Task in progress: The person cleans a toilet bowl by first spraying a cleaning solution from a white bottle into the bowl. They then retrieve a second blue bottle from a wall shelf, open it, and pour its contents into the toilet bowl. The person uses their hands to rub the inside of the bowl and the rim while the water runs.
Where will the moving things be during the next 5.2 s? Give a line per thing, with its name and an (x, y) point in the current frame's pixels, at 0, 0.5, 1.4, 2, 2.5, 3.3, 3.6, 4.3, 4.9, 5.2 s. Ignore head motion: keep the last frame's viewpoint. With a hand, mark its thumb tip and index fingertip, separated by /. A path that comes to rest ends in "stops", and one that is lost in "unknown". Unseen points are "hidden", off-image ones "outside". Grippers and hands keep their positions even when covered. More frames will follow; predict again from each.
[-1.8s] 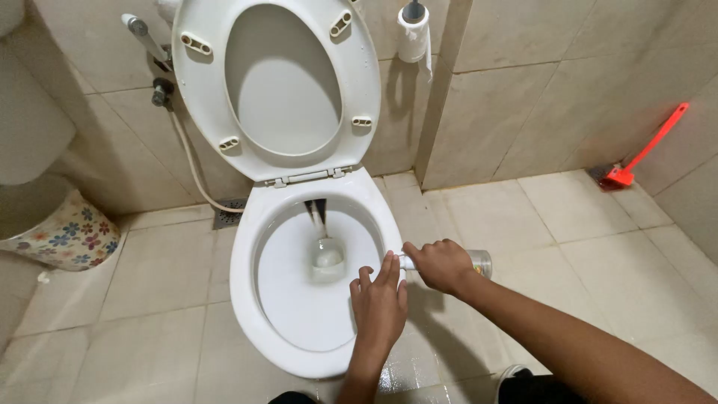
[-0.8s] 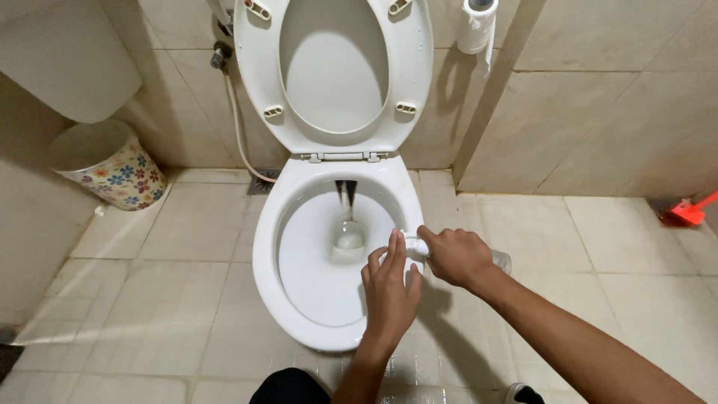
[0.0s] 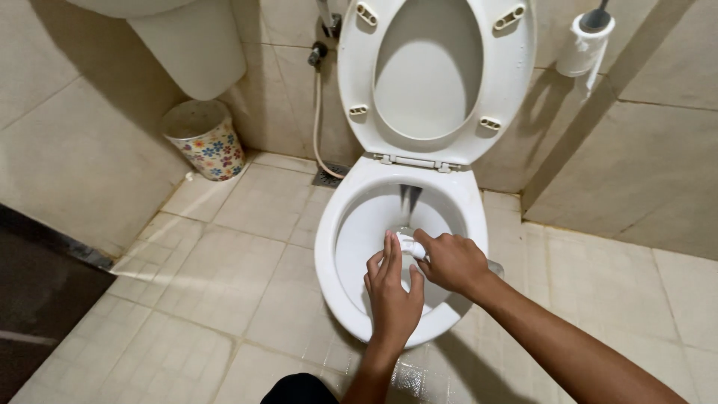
clear spray bottle with white nozzle: (447, 257) (423, 252) (409, 266) (408, 271) (406, 270) (396, 270) (395, 264) (392, 273) (397, 269) (398, 272)
left hand: (415, 270)/(394, 235) (390, 271)/(370, 238) (383, 305)/(361, 268) (400, 330)/(358, 283) (403, 331)/(359, 286) (392, 330)/(352, 287) (388, 321)/(341, 275) (370, 291)/(333, 270) (364, 282)/(342, 264) (363, 280)/(340, 258)
right hand: (419, 264)/(420, 241) (400, 262)/(392, 239) (380, 283)/(371, 262) (379, 287)/(367, 270) (381, 290)/(356, 266) (370, 288)/(356, 268) (363, 278)/(362, 263) (362, 286)/(358, 254) (370, 281)/(370, 259) (367, 281)/(384, 263)

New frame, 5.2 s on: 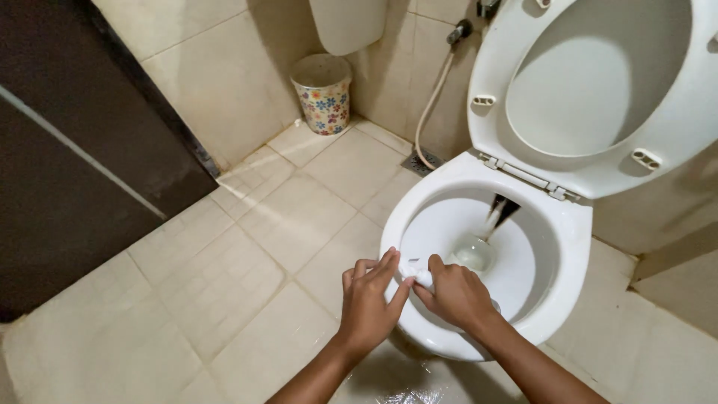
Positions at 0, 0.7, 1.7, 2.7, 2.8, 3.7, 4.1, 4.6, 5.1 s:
clear spray bottle with white nozzle: (449, 291) (493, 317) outside outside outside outside outside stops
left hand: (411, 283)/(396, 253) (450, 298)/(440, 267) (531, 387)/(533, 363) (519, 376)/(521, 353) (521, 378)/(522, 352) (514, 371)/(515, 346) (512, 367)/(512, 340) (505, 364)/(511, 342) (505, 369)/(512, 344)
right hand: (414, 285)/(437, 275) (468, 315)/(472, 272) outside/(548, 375) outside/(548, 358) outside/(547, 358) outside/(545, 364) (531, 402)/(550, 356) (532, 394)/(541, 378) (530, 399)/(543, 374)

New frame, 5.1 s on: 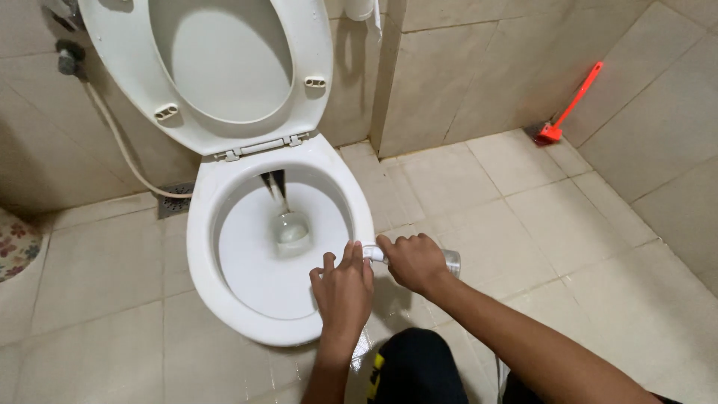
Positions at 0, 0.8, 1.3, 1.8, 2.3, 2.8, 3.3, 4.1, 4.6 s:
clear spray bottle with white nozzle: (412, 258) (409, 258) (410, 253) (405, 243) (407, 243) (393, 297) (379, 326) (375, 329) (373, 329)
left hand: (367, 264)/(357, 245) (364, 268)/(351, 247) (366, 266)/(352, 247) (367, 254)/(351, 240) (373, 253)/(352, 236) (385, 330)/(350, 295) (381, 361)/(345, 323) (383, 369)/(341, 328) (383, 369)/(347, 327)
right hand: (396, 263)/(388, 242) (394, 265)/(384, 242) (396, 259)/(385, 241) (396, 249)/(379, 230) (395, 256)/(377, 225) (382, 309)/(361, 285) (366, 341)/(327, 306) (355, 343)/(321, 313) (350, 342)/(318, 310)

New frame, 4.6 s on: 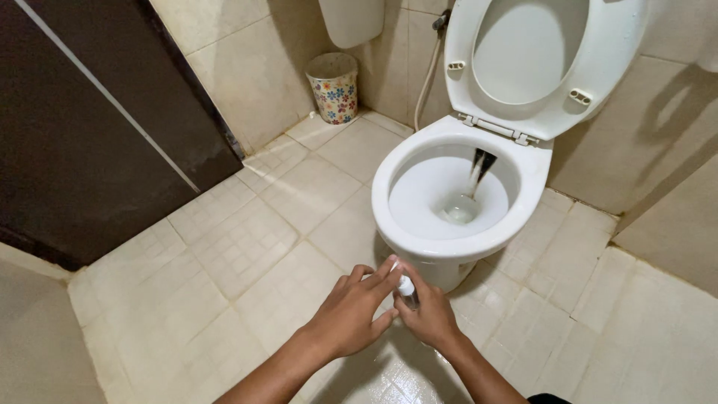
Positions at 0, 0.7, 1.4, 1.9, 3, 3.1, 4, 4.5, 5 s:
clear spray bottle with white nozzle: (414, 301) (426, 302) (441, 306) (442, 311) (436, 312) (437, 311) (453, 309) (456, 306) (456, 301)
left hand: (390, 315)/(398, 271) (402, 317)/(413, 269) (419, 322)/(434, 275) (417, 329)/(434, 280) (407, 332)/(423, 282) (407, 332)/(424, 283) (422, 330)/(441, 281) (428, 326)/(448, 274) (431, 324)/(449, 269)
right hand: (395, 296)/(398, 258) (409, 300)/(416, 265) (426, 306)/(429, 258) (427, 307)/(429, 274) (420, 307)/(425, 272) (420, 308)/(425, 272) (434, 302)/(444, 267) (438, 299)/(450, 260) (438, 296)/(448, 258)

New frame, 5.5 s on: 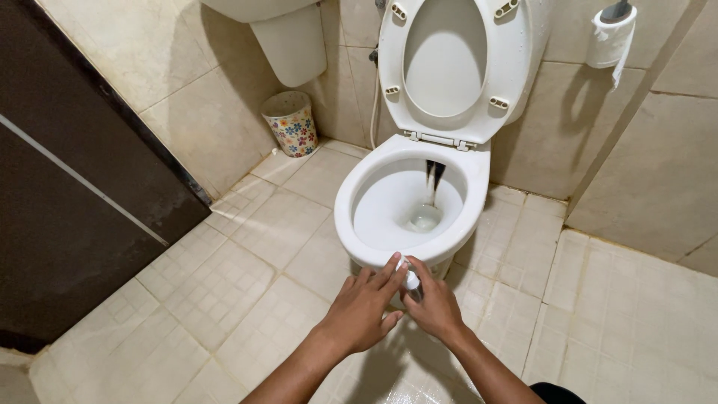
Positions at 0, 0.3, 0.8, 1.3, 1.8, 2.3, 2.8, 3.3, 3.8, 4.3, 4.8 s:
clear spray bottle with white nozzle: (418, 294) (418, 294) (416, 296) (419, 293) (422, 292) (430, 291) (430, 287) (437, 289) (434, 298) (432, 299) (441, 303)
left hand: (395, 319)/(403, 265) (395, 319)/(402, 265) (393, 322)/(400, 267) (394, 318)/(401, 267) (395, 316)/(406, 266) (400, 314)/(413, 264) (401, 307)/(415, 260) (405, 303)/(423, 258) (400, 305)/(410, 264) (402, 305)/(409, 265) (413, 308)/(417, 266)
right hand: (402, 292)/(405, 255) (402, 292)/(405, 256) (399, 291)/(403, 265) (404, 290)/(409, 256) (408, 286)/(413, 257) (414, 282)/(423, 258) (414, 281)/(424, 247) (422, 282)/(432, 264) (422, 294)/(440, 259) (422, 299)/(438, 267) (431, 301)/(444, 269)

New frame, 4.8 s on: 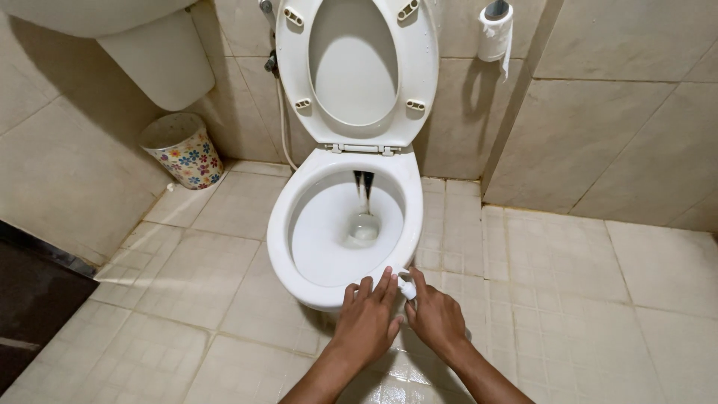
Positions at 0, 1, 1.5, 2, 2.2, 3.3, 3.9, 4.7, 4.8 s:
clear spray bottle with white nozzle: (422, 305) (435, 305) (436, 305) (427, 302) (421, 305) (375, 322) (371, 326) (384, 317) (389, 312)
left hand: (398, 322)/(391, 277) (408, 332)/(408, 280) (414, 338)/(411, 286) (408, 340)/(404, 284) (403, 344)/(398, 288) (359, 365)/(347, 309) (356, 369)/(345, 315) (369, 360)/(361, 306) (376, 356)/(369, 301)
right hand: (410, 305)/(414, 269) (414, 304)/(410, 262) (412, 302)/(412, 272) (405, 300)/(403, 267) (399, 304)/(399, 270) (353, 324)/(345, 292) (349, 325)/(340, 301) (363, 313)/(354, 278) (372, 308)/(363, 277)

